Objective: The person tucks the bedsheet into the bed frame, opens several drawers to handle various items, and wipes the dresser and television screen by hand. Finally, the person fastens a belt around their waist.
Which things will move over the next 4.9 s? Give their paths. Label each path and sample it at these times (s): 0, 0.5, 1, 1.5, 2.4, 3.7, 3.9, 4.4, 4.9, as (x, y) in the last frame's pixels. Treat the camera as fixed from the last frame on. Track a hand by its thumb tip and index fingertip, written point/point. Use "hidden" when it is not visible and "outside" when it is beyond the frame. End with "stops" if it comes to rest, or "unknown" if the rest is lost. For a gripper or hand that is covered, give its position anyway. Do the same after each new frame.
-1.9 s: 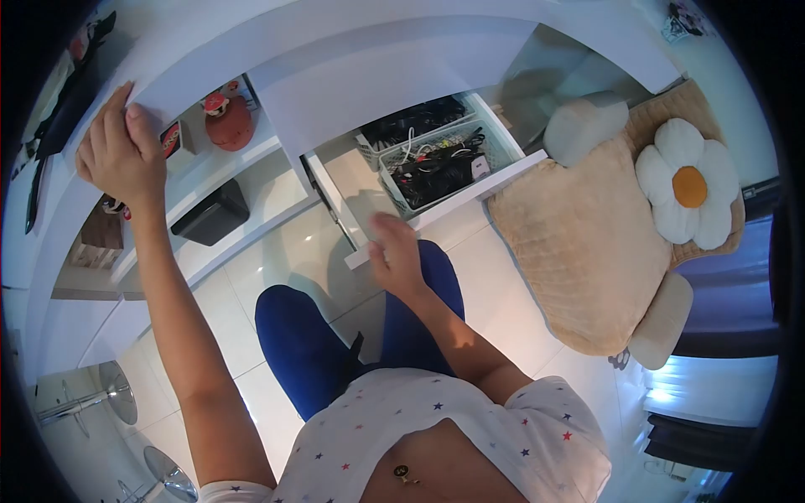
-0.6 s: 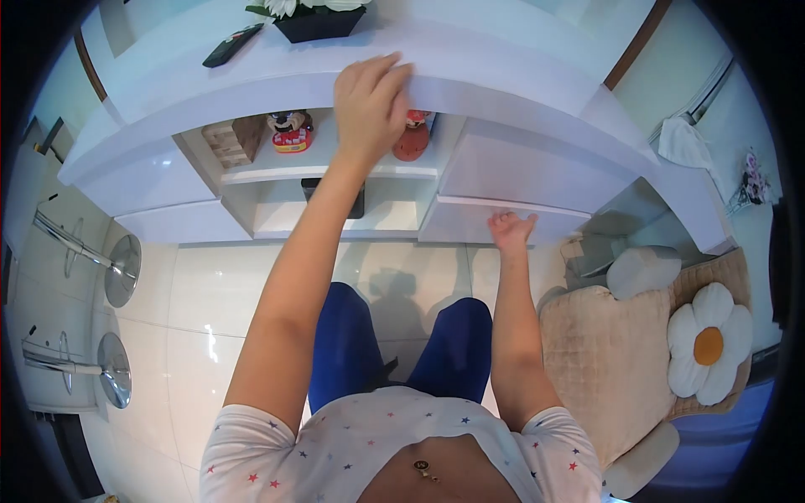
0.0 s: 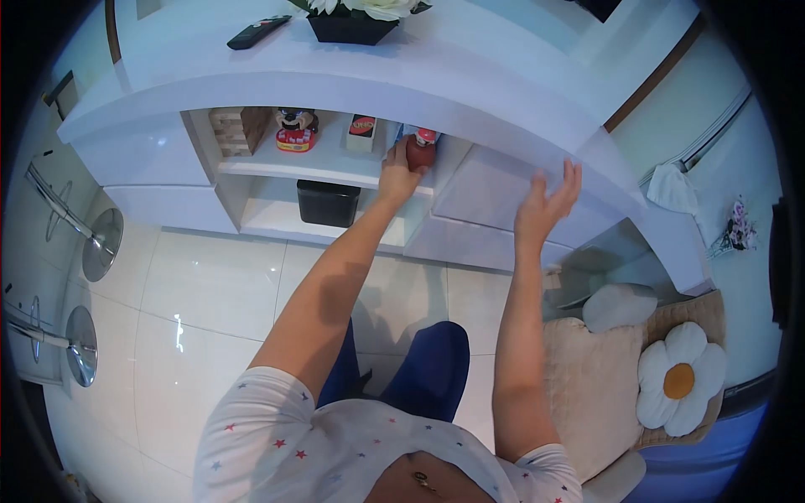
left hand: (425, 170)/(405, 134) (424, 174)/(401, 142) (359, 160)/(333, 129) (355, 156)/(340, 129) (357, 155)/(345, 132) (289, 144)/(260, 125) (208, 138)/(164, 146) (197, 140)/(160, 119) (202, 135)/(153, 124)
right hand: (538, 173)/(570, 163) (476, 110)/(486, 98) stops

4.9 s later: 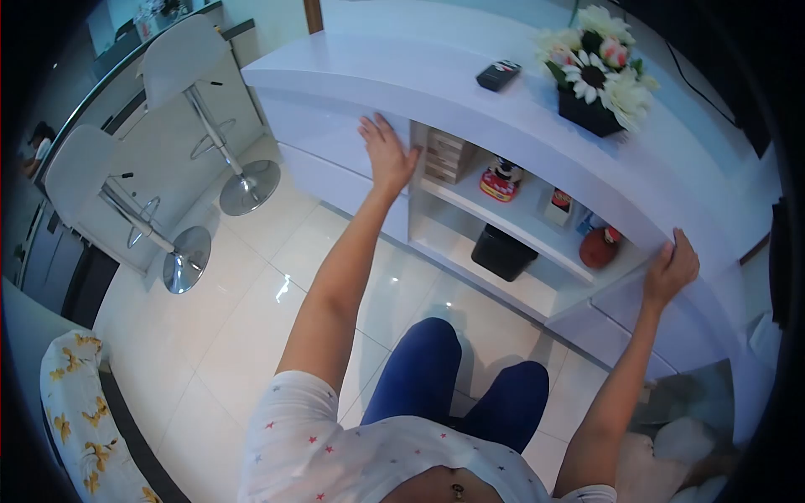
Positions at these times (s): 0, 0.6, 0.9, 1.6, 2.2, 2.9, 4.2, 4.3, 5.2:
large white drawer with toys and games: (330, 136) (330, 136) (330, 136) (330, 136) (328, 131) (322, 140) (287, 179) (287, 185) (282, 173)
left hand: (420, 149)/(374, 117) (415, 152)/(373, 114) (414, 157)/(374, 118) (247, 87)/(259, 86) (252, 88)/(267, 89) (244, 90)/(258, 93) (186, 148)/(201, 153) (186, 153)/(201, 157) (185, 156)/(203, 157)
right hand: (669, 241)/(677, 228) (679, 244)/(681, 231) (682, 237)/(683, 229) (588, 248)/(600, 240) (393, 137)/(422, 141) (372, 133)/(407, 136) (315, 219)/(343, 230) (316, 219)/(345, 227) (315, 213)/(350, 213)

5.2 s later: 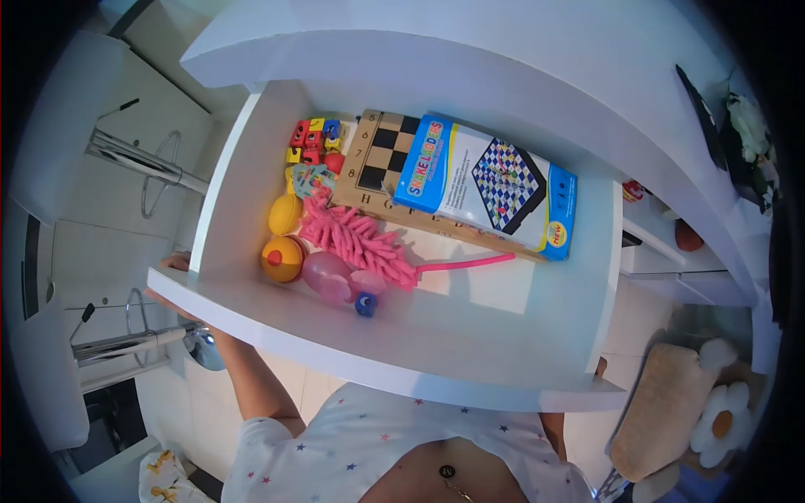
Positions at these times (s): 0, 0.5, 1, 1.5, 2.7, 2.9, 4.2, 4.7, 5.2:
large white drawer with toys and games: (396, 264) (388, 275) (419, 211) (422, 158) (445, 164) stops
white drawer with pink basket: (431, 210) (431, 210) (431, 210) (431, 210) (414, 245) (414, 245) (412, 242) (414, 237) (416, 232)
left hand: (155, 289)/(186, 268) (150, 279)/(165, 227) (156, 175)/(186, 127) (195, 102)/(220, 86) (269, 234)/(279, 232) (268, 233)/(278, 232) (387, 247)/(378, 245) (324, 235)/(322, 218) (270, 228)/(279, 214)
right hand: (560, 368)/(588, 342) (580, 389)/(600, 341) (633, 311)/(652, 267) (634, 219)/(618, 193) (502, 308)/(533, 297) (504, 309)/(532, 298) (506, 312)/(529, 300) (508, 314)/(532, 303) (499, 282)/(501, 279)

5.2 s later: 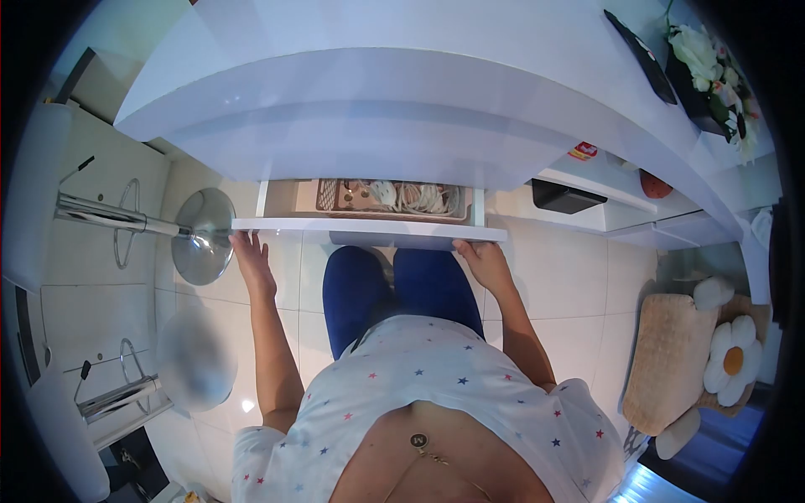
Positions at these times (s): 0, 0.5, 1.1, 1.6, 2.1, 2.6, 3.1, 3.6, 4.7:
white drawer with pink basket: (370, 216) (372, 198) (387, 194) stops
left hand: (230, 236)/(238, 225) (235, 195)/(252, 185) (235, 214)/(224, 203) (213, 169)/(203, 135) (392, 63)/(372, 19) (363, 42)/(362, 17) (360, 46)/(358, 7) (358, 39)/(353, 12) (367, 35)/(375, 7)
right hand: (457, 241)/(461, 241) (456, 198)/(462, 208) (505, 225)/(514, 216) (486, 209)/(486, 194) (498, 206)/(495, 202) (631, 137)/(632, 116) (558, 73)/(565, 45) (562, 69)/(566, 42) (567, 80)/(584, 56)

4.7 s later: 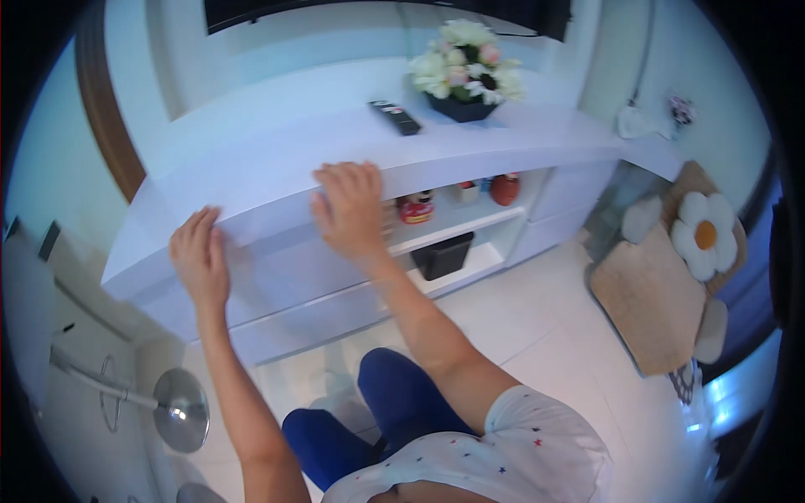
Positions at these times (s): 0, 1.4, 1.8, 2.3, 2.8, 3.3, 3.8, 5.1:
right hand: (317, 198)/(320, 176) (314, 209)/(318, 178) (315, 228)/(322, 179) (314, 229)/(325, 180) (315, 228)/(328, 181) (315, 227)/(328, 182) (311, 227)/(325, 180) (317, 223)/(322, 179)

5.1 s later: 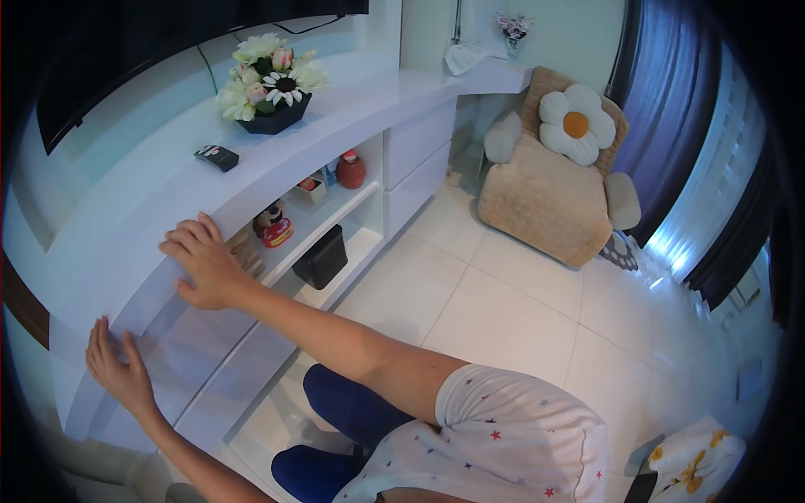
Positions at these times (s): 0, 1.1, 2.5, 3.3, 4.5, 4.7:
right hand: (179, 287)/(166, 248) (172, 286)/(162, 246) (183, 271)/(160, 247) (165, 269)/(154, 239) unknown

